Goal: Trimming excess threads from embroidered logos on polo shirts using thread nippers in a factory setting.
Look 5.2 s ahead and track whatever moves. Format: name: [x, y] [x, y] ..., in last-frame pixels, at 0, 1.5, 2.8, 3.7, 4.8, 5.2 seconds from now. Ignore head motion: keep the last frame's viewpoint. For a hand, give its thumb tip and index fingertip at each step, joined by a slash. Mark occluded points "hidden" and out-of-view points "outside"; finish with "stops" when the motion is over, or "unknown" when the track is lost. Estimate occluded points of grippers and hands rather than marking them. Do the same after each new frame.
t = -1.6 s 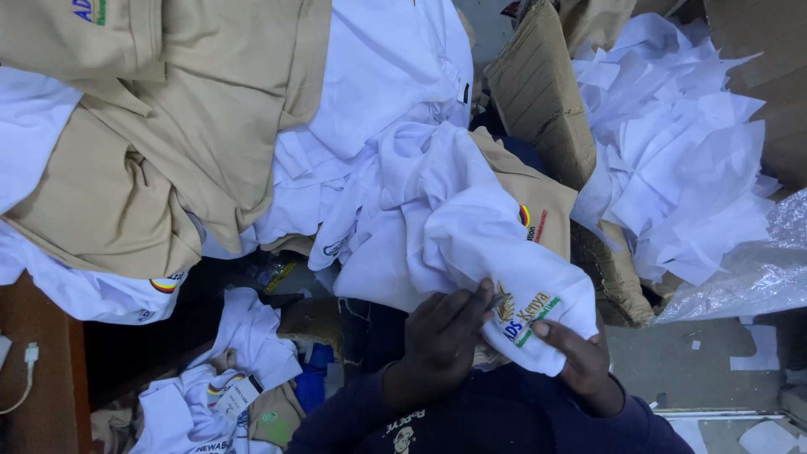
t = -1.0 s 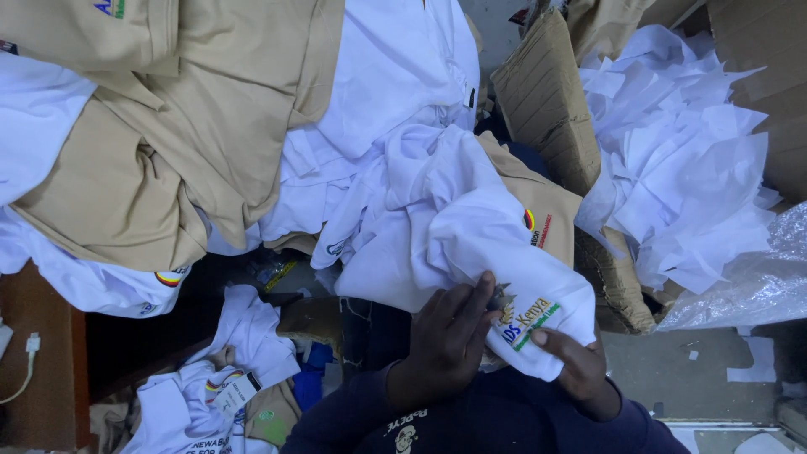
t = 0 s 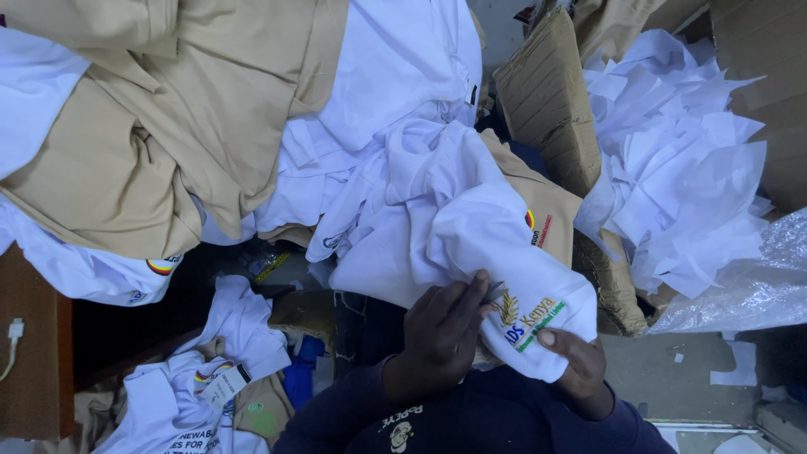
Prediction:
left hand: [482, 304]/[481, 276] [482, 309]/[490, 282] [482, 312]/[488, 282] [478, 306]/[486, 279] [466, 308]/[480, 281] [491, 322]/[494, 287]
right hand: [542, 341]/[523, 283] [555, 338]/[514, 278] [554, 333]/[507, 279] [556, 332]/[508, 277] [542, 343]/[513, 288] [540, 333]/[519, 283]

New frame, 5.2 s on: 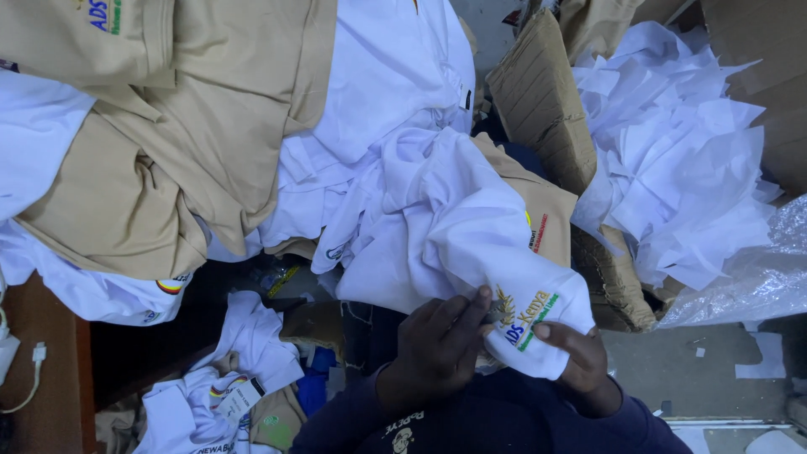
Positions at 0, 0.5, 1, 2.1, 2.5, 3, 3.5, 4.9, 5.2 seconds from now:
left hand: [487, 325]/[487, 290] [490, 323]/[487, 286] [490, 323]/[487, 287] [489, 320]/[487, 285] [484, 317]/[488, 287] [489, 310]/[485, 284] [486, 314]/[489, 288] [481, 311]/[485, 285] [486, 305]/[486, 281]

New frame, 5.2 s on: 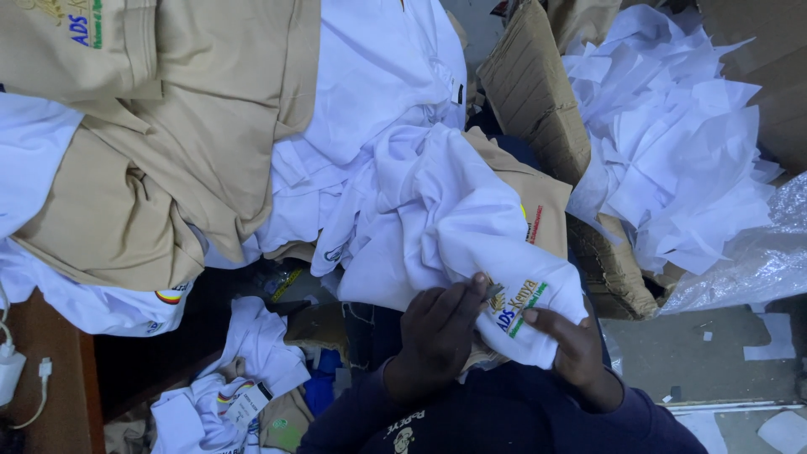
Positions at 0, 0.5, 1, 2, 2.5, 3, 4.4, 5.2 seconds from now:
metal thread nippers: [488, 294] [490, 302] [488, 300] [486, 304] [490, 304] [490, 303] [491, 310] [496, 319]
left hand: [481, 300]/[480, 277] [486, 311]/[483, 280] [473, 308]/[485, 282] [479, 314]/[482, 285] [488, 315]/[485, 287] [477, 312]/[483, 284] [478, 320]/[491, 300] [490, 329]/[493, 297]
right hand: [525, 318]/[516, 281] [529, 302]/[521, 272] [525, 303]/[517, 272] [526, 303]/[521, 272] [524, 305]/[517, 273] [525, 306]/[520, 272] [529, 303]/[520, 273] [550, 304]/[528, 269]

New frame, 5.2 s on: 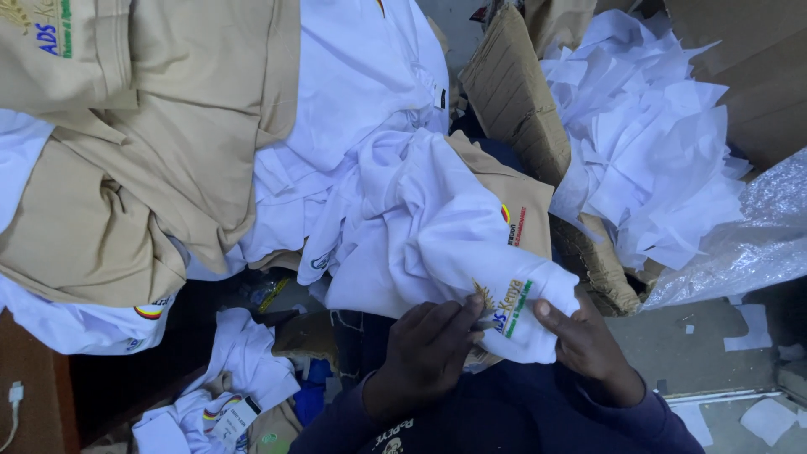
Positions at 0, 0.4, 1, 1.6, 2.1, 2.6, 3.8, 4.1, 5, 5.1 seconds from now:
metal thread nippers: [483, 322] [499, 327] [500, 328] [499, 325] [502, 327] [497, 328] [497, 326] [496, 326] [494, 302] [494, 299]
left hand: [478, 332]/[479, 300] [498, 337]/[501, 309] [494, 335]/[503, 311] [480, 334]/[497, 316] [484, 338]/[500, 316] [492, 338]/[498, 313] [474, 337]/[493, 314] [485, 333]/[501, 313] [439, 288]/[450, 255] [514, 325]/[499, 268]
right hand: [536, 304]/[513, 270] [531, 291]/[515, 271] [523, 289]/[505, 276] [517, 293]/[496, 281] [516, 297]/[497, 283] [525, 301]/[502, 284] [519, 302]/[497, 283] [522, 302]/[505, 284] [523, 287]/[514, 263] [532, 283]/[534, 255]

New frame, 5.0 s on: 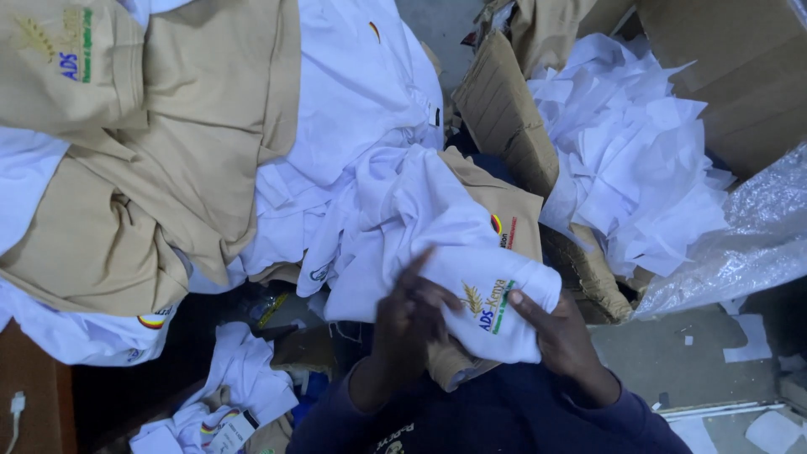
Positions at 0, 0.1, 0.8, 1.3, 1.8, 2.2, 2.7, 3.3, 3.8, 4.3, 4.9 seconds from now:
metal thread nippers: [486, 309] [486, 306] [505, 312] [503, 314] [502, 318] [498, 319] [496, 321] [496, 319] [496, 315] [509, 388] [502, 373]
left hand: [433, 293]/[445, 263] [505, 331]/[491, 276] [498, 324]/[507, 294] [494, 323]/[503, 295] [495, 327]/[507, 300] [486, 320]/[499, 305] [487, 335]/[494, 305] [486, 327]/[495, 307] [480, 319]/[496, 299] [505, 390]/[525, 371] [491, 383]/[525, 373]
right hand: [515, 297]/[507, 274] [523, 292]/[526, 266] [530, 297]/[532, 278] [530, 296]/[526, 276] [530, 302]/[526, 281] [521, 306]/[515, 283] [520, 308]/[511, 286] [520, 308]/[513, 286] [518, 306]/[509, 284] [572, 267]/[549, 262] [513, 271]/[513, 268]

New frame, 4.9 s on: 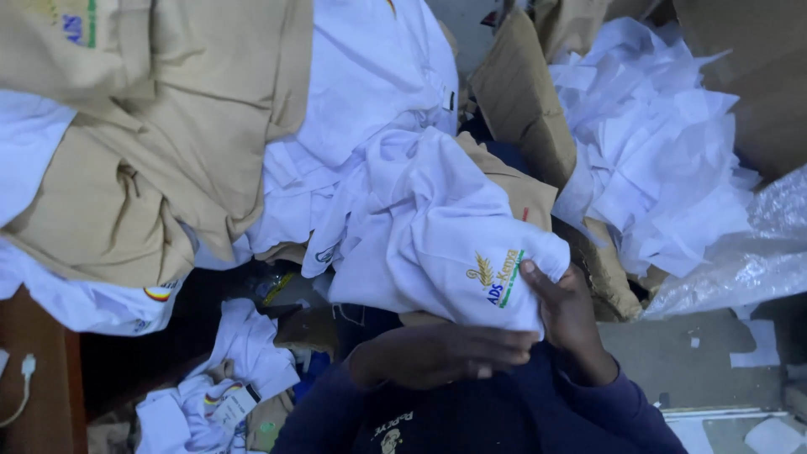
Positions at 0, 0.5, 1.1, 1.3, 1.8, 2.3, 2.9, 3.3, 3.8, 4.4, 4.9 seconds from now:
metal thread nippers: [504, 361] [450, 275] [465, 284] [437, 272] [470, 297] [467, 294] [469, 299] stops
left hand: [493, 371]/[528, 360] [464, 278]/[462, 257] [471, 285]/[472, 286] [465, 291]/[446, 260] [446, 298]/[470, 284] [447, 299]/[470, 282] [452, 301]/[478, 289] [443, 303]/[468, 302] [463, 314]/[472, 287] [464, 311]/[472, 298] [449, 299]/[461, 288]
right hand: [516, 256]/[516, 253] [499, 286]/[494, 253] [529, 259]/[497, 259] [533, 268]/[502, 266] [539, 278]/[501, 267] [539, 278]/[501, 267] [535, 286]/[508, 282] [526, 288]/[498, 276] [531, 295]/[506, 277] [526, 290]/[500, 272] [533, 295]/[516, 277]

